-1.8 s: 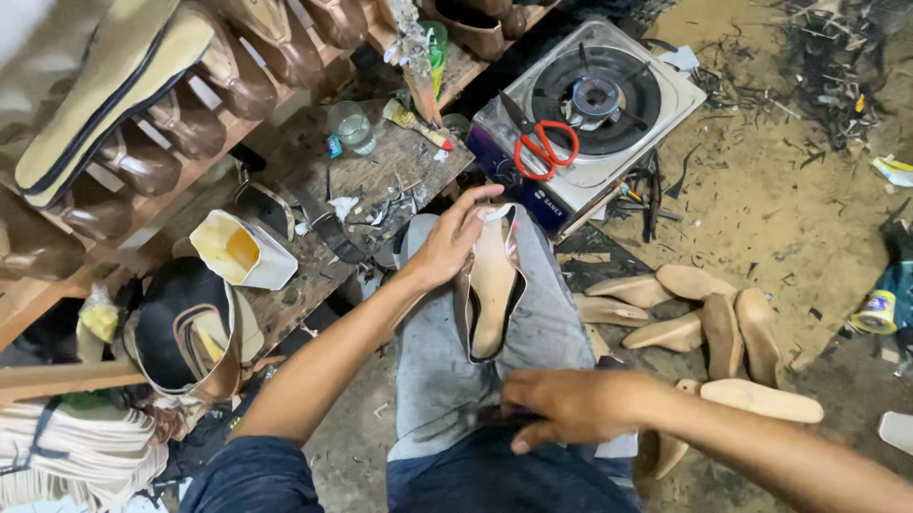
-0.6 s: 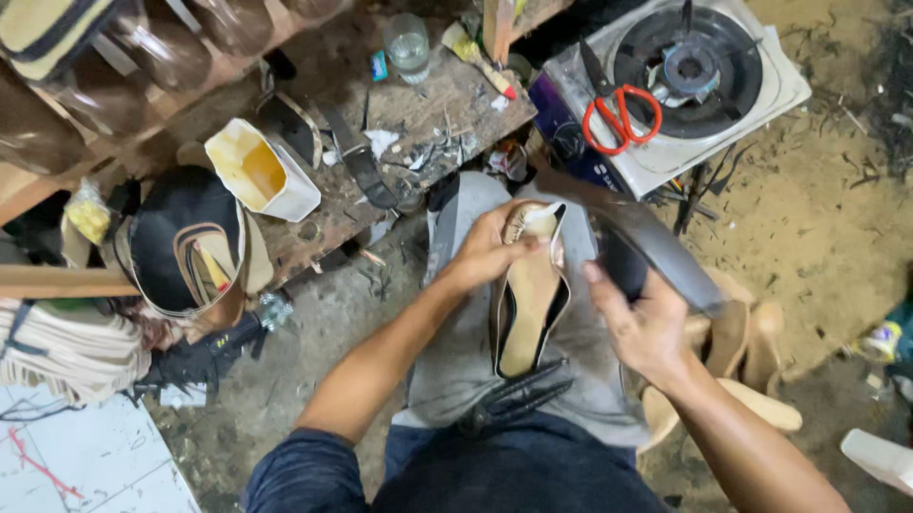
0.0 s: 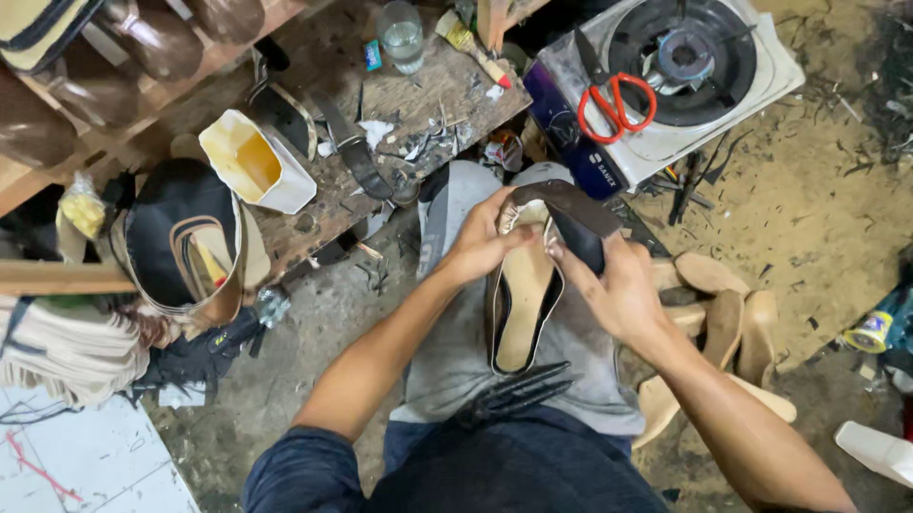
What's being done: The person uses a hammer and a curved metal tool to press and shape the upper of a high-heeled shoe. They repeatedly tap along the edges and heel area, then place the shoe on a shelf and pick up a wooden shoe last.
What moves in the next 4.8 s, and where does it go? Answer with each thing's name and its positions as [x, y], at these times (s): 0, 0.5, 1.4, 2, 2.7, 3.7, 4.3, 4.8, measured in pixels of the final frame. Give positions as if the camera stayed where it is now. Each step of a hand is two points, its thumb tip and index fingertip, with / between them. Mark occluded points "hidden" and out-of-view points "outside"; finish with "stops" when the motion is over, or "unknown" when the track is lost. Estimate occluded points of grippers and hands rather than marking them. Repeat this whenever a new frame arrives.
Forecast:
bronze shoe on a wooden last: [525, 286] [512, 296] [579, 280] [587, 259] [563, 315] [535, 328] [591, 284] [524, 256]
cobbler's hammer with curved head and black handle: [576, 232] [552, 258] [690, 276] [742, 192] [696, 285] [580, 297] [789, 323] [736, 287]
left hand: [537, 234]/[534, 197] [531, 244]/[529, 200] [534, 155]/[606, 183] [533, 119]/[612, 154] [574, 269]/[582, 230] [551, 277]/[559, 246] [582, 313]/[577, 265] [573, 275]/[593, 230]
right hand: [563, 261]/[570, 247] [551, 263]/[560, 238] [648, 286]/[648, 268] [681, 237]/[686, 203] [636, 307]/[646, 279] [570, 316]/[577, 292] [746, 339]/[719, 335] [705, 305]/[691, 321]

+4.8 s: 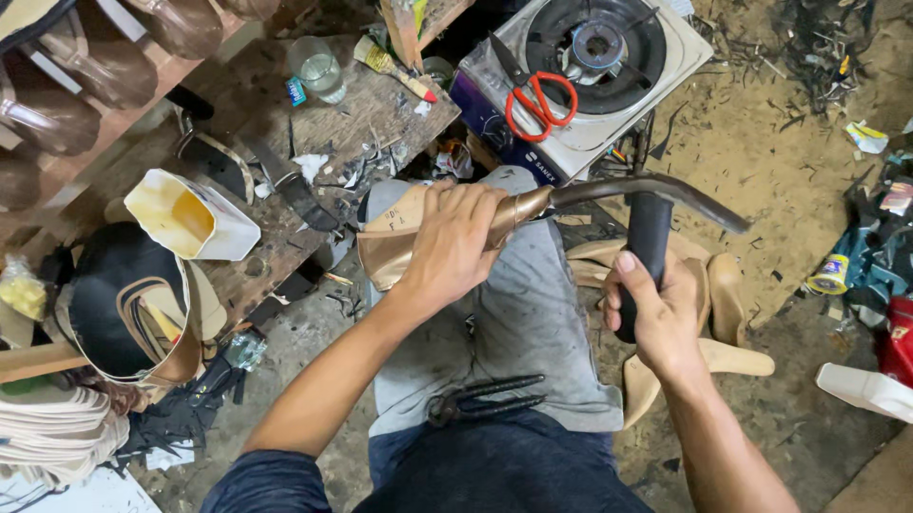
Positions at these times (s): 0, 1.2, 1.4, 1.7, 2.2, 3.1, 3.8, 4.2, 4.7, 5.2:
bronze shoe on a wooden last: [442, 235] [460, 230] [443, 238] [441, 234] [456, 220] [636, 113] outside [644, 45] [470, 273] [428, 163]
cobbler's hammer with curved head and black handle: [649, 228] [706, 323] [562, 230] [556, 221] [573, 371] [544, 389] stops
left hand: [499, 247]/[505, 196] [495, 226]/[481, 183] [489, 223]/[477, 184] [490, 220]/[484, 180] [481, 208]/[462, 164] [435, 232]/[435, 195] [430, 243]/[435, 221] [430, 243]/[434, 221] [421, 220]/[423, 183] [426, 140]/[397, 102]
right hand: [627, 253]/[620, 274] [620, 309]/[609, 277] [534, 253]/[543, 249] [529, 252]/[540, 254] [571, 383]/[563, 355] [653, 129]/[646, 111] [660, 30]/[629, 2] [649, 39]/[648, 19] [523, 275]/[495, 282] [530, 391]/[532, 377]

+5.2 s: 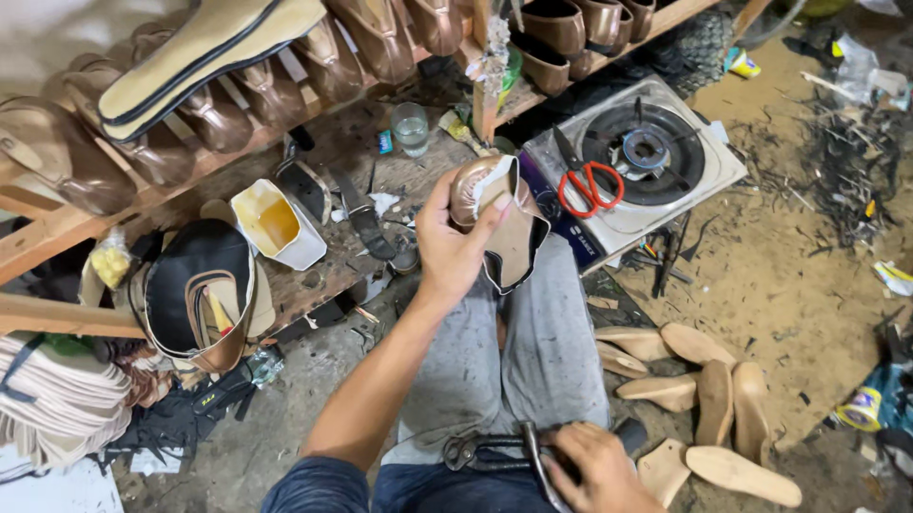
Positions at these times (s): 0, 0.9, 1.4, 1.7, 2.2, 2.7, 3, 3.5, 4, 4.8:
bronze shoe on a wooden last: [502, 221] [516, 232] [518, 244] [498, 250] [506, 272] [493, 251] [494, 252] [491, 245] [499, 258] [496, 261]
black metal lasting pincers: [492, 453] [571, 289] [603, 217] [583, 331] [581, 296] [541, 264] [539, 254] [526, 254] [529, 253] [522, 268]
left hand: [505, 202]/[487, 170] [515, 195]/[519, 152] [526, 251]/[514, 199] [509, 259]/[488, 200] [514, 290]/[518, 241] [504, 257]/[498, 212] [507, 253]/[501, 212] [502, 261]/[498, 204] [484, 245]/[497, 180] [479, 255]/[484, 183]
right hand: [548, 459]/[552, 444] [540, 311]/[568, 308] [559, 241]/[589, 237] [575, 345]/[562, 337] [571, 332]/[563, 326] [530, 297]/[531, 287] [550, 299]/[560, 270] [555, 289]/[567, 270] [573, 293]/[568, 268] [524, 296]/[544, 273]

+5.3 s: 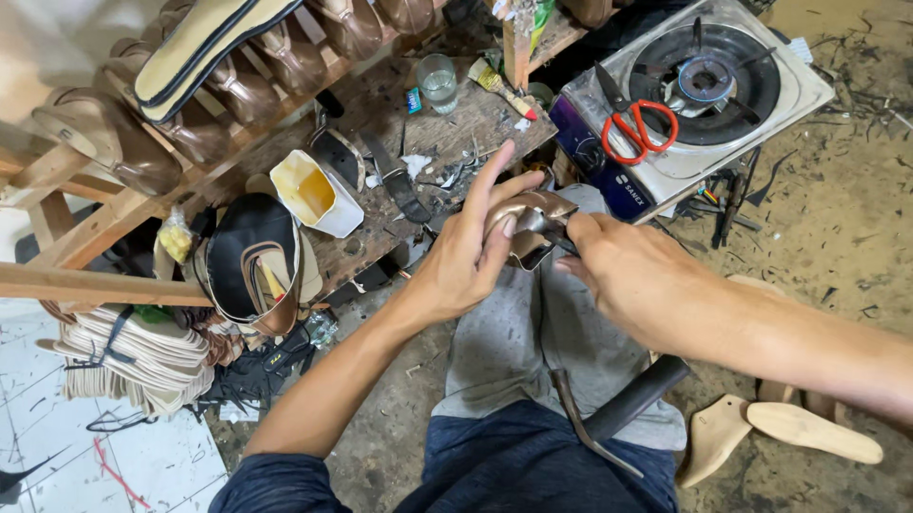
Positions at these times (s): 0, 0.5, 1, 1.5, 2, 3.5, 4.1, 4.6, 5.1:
bronze shoe on a wooden last: [528, 225] [521, 225] [514, 223] [508, 228] [508, 232] [500, 239] [492, 233] [549, 264] [554, 271]
cobbler's hammer with curved head and black handle: [622, 409] [622, 409] [622, 409] [622, 409] [622, 409] [622, 409] [622, 409] [624, 432] [661, 259]
black metal lasting pincers: [559, 235] [544, 245] [531, 258] [526, 270] [523, 274] [508, 289] [503, 422] [516, 408] [516, 408]
left hand: [504, 225]/[505, 145] [501, 226]/[500, 147] [498, 233]/[493, 159] [499, 244]/[488, 173] [495, 248]/[488, 187] [474, 269]/[477, 235] [462, 251]/[452, 221] [564, 201]/[569, 199] [543, 166]/[578, 200]
right hand: [578, 271]/[590, 247] [593, 279]/[584, 252] [554, 275]/[558, 261] [529, 281]/[545, 269] [517, 288]/[541, 276] [509, 309]/[515, 288] [532, 440]/[509, 395] [668, 441]/[623, 396] [610, 279]/[619, 295]

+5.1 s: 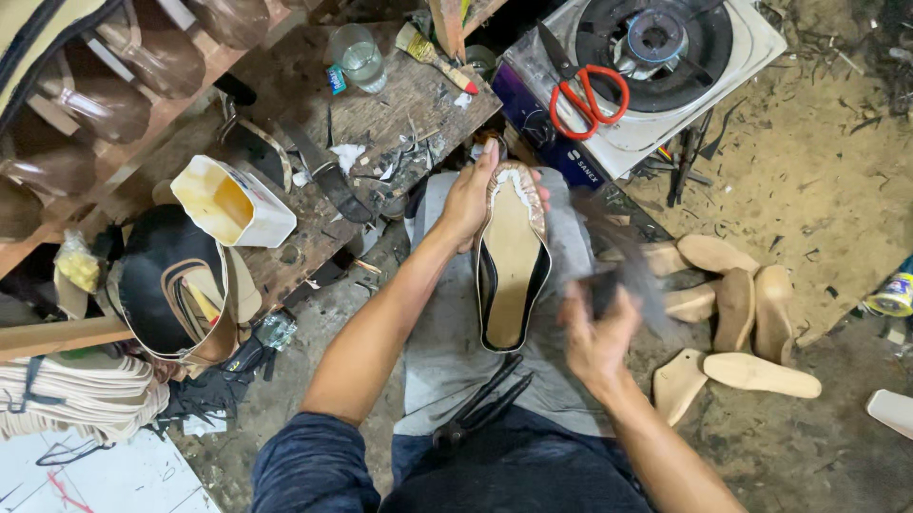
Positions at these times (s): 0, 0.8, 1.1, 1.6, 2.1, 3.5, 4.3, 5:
bronze shoe on a wooden last: [511, 258] [513, 268] [512, 277] [516, 276] [512, 275] [505, 284] stops
cobbler's hammer with curved head and black handle: [616, 278] [584, 241] [553, 239] [627, 275] [597, 268] [594, 232] [744, 301] [569, 308]
left hand: [489, 144]/[530, 178] [484, 151]/[537, 182] [480, 157]/[537, 193] [480, 158]/[533, 193] [481, 162]/[534, 197] [461, 195]/[479, 198] [467, 178]/[531, 208] [480, 200]/[510, 204]
right hand: [567, 271]/[577, 286] [565, 276]/[573, 265] [558, 267]/[569, 254] [575, 287]/[581, 288] [569, 309]/[569, 305] [597, 257]/[587, 278] [775, 347]/[721, 265] [565, 317]/[569, 302]

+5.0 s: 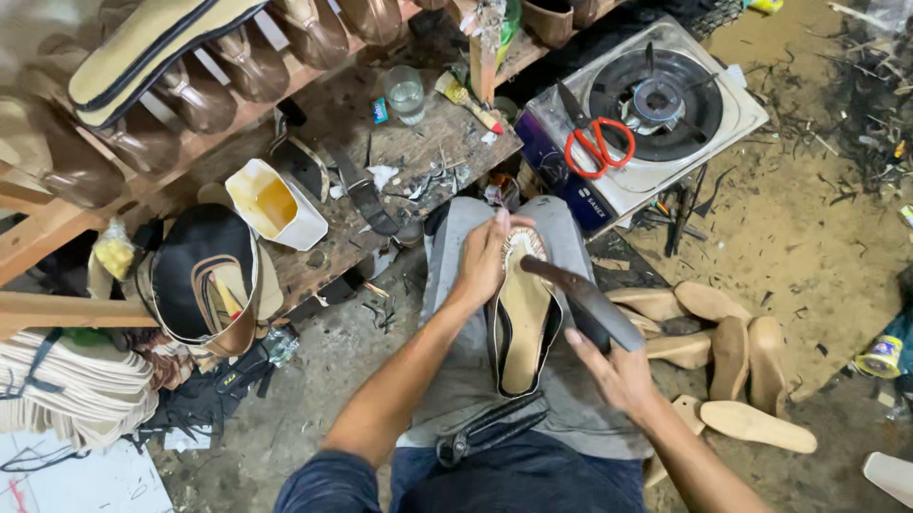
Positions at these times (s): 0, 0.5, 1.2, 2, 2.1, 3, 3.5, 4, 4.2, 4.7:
bronze shoe on a wooden last: [524, 311] [504, 320] [528, 244] [535, 255] [536, 256] [536, 277] [509, 300] stops
cobbler's hammer with curved head and black handle: [589, 311] [597, 421] stops
black metal lasting pincers: [489, 429] [489, 429] [489, 429] [489, 429] [489, 429] [489, 429] [489, 429] [472, 426] [467, 429] [479, 407]
left hand: [503, 225]/[528, 234] [451, 283]/[493, 246] [513, 293]/[501, 257] [510, 297]/[507, 273] [504, 300]/[504, 271] [487, 313]/[476, 286] [494, 269]/[494, 230] [517, 269]/[509, 214] [522, 269]/[510, 209] [516, 284]/[509, 215]
right hand: [577, 340]/[580, 327] [595, 347]/[589, 311] [549, 349]/[585, 292] [528, 351]/[581, 288] [525, 351]/[575, 289] [529, 295]/[545, 204] [537, 259]/[531, 240] [488, 420]/[491, 395] [485, 456]/[471, 409] [480, 422]/[478, 393]

